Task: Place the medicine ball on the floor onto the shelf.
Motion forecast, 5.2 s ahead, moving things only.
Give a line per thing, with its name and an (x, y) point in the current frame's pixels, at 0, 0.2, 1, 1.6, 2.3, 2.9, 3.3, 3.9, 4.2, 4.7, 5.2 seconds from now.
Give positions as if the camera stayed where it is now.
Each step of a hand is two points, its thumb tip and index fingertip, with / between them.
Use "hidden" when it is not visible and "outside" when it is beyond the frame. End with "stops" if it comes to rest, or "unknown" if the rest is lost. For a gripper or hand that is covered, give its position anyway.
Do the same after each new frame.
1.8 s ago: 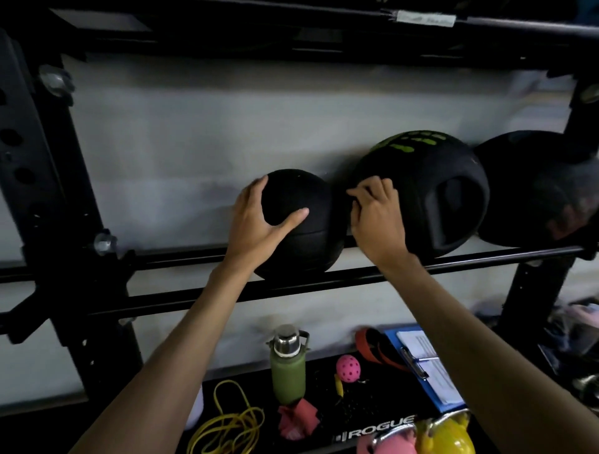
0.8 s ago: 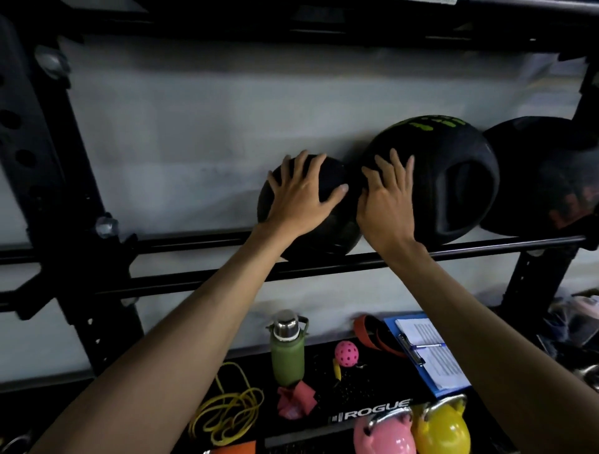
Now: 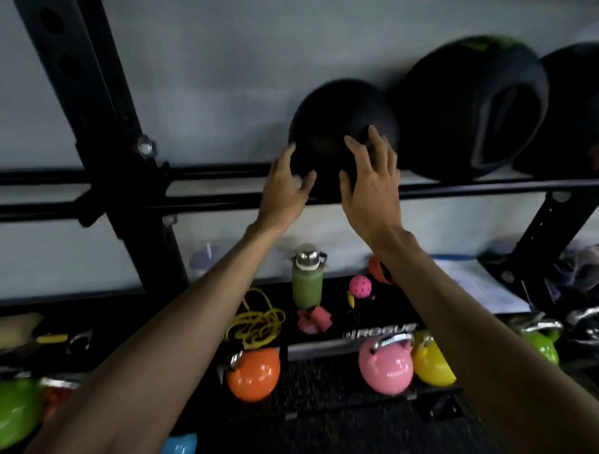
medium plain black medicine ball: hidden hidden outside outside outside outside (186, 449) (154, 286) (173, 167) (204, 115) (202, 130)
left hand: (316, 171)/(296, 148) (277, 268)/(277, 248) outside outside outside outside unknown
right hand: (344, 172)/(351, 138) (309, 289)/(306, 270) outside outside outside outside unknown

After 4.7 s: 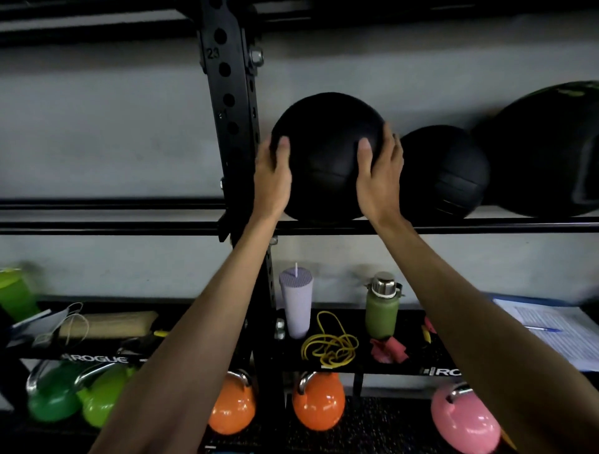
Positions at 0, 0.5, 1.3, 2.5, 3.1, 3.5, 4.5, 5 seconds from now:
left hand: (290, 144)/(278, 133) (284, 197)/(278, 173) outside outside unknown
right hand: (364, 143)/(385, 127) (337, 176)/(350, 152) outside outside unknown

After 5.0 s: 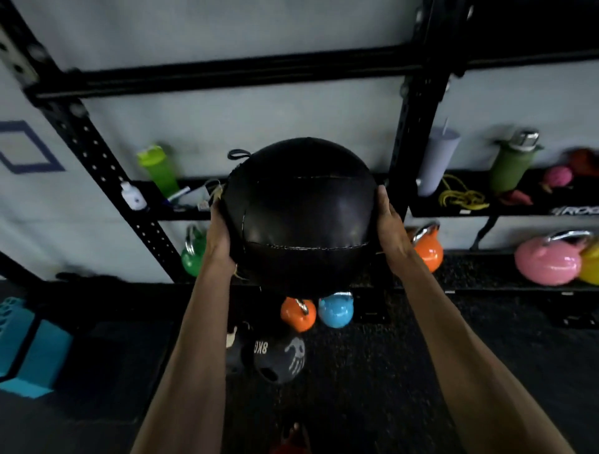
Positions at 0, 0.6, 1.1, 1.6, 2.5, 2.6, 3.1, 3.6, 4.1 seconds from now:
large black stitched medicine ball with loop: (301, 215) (312, 61) outside outside (354, 0) (352, 1) outside stops
left hand: (222, 190)/(250, 197) outside/(241, 9) outside outside (312, 20)/outside (311, 24)/outside (269, 193)/(271, 188) (236, 300)/(234, 300) (228, 340)/(228, 347)
right hand: (380, 180)/(371, 184) outside outside outside outside outside (314, 186)/(314, 186) (266, 285)/(270, 288) (262, 325)/(267, 325)

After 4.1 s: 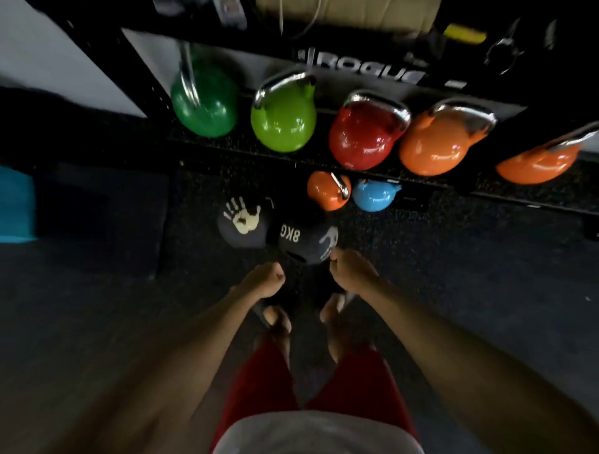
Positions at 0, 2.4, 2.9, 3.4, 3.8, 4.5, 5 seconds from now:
8 kg medicine ball with grey handprint: (307, 236) hidden (271, 254) (160, 105) hidden hidden hidden

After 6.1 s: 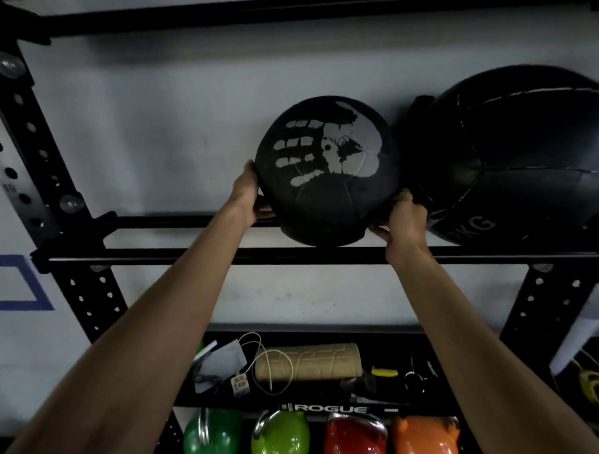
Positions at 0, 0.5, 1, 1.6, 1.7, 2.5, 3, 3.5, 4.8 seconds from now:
8 kg medicine ball with grey handprint: (328, 170) (325, 182) stops
left hand: (253, 164)/(275, 175) (214, 296)/(224, 287) outside outside outside outside outside outside unknown
right hand: (399, 197)/(386, 196) (305, 305)/(303, 305) outside outside outside outside outside outside unknown

